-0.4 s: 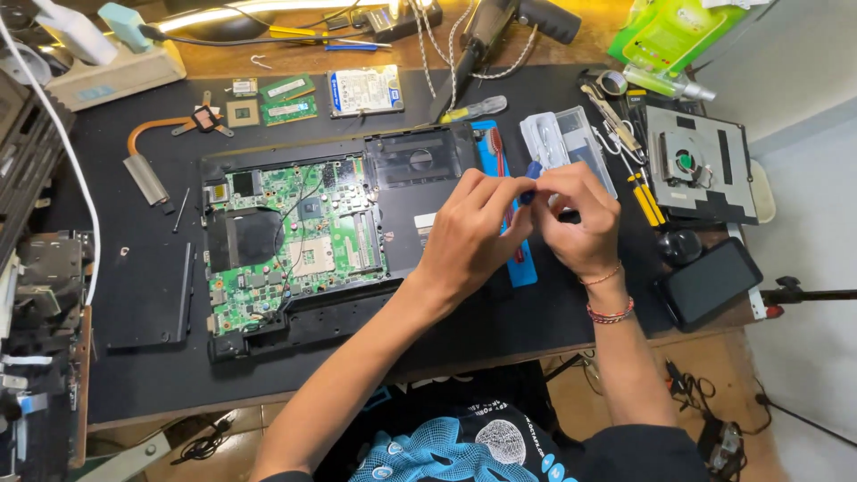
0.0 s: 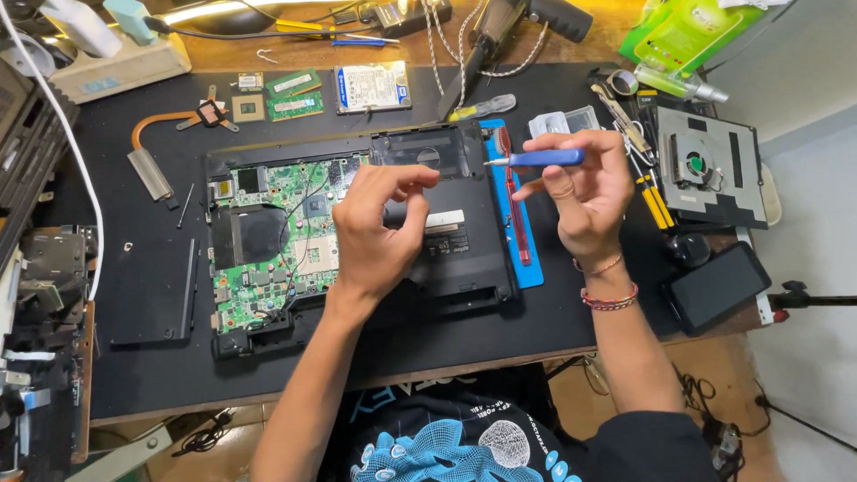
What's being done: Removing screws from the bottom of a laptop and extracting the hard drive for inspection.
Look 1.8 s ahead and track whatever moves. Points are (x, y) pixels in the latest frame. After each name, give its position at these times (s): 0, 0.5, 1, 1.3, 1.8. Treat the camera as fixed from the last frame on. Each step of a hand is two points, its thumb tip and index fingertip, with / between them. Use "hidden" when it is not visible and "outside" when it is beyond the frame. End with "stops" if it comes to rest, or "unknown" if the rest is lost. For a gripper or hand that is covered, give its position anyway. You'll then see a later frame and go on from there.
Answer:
blue-handled screwdriver: (538, 158) (574, 135) (529, 135) (526, 145) (506, 176)
left hand: (413, 188)/(438, 178) (439, 205)/(458, 201) (443, 200)/(453, 182) (439, 202)/(451, 181) (385, 238)/(406, 228)
right hand: (555, 163)/(570, 148) (598, 133)/(603, 121) (531, 137)/(555, 107) (533, 143)/(555, 114) (504, 172)/(521, 147)

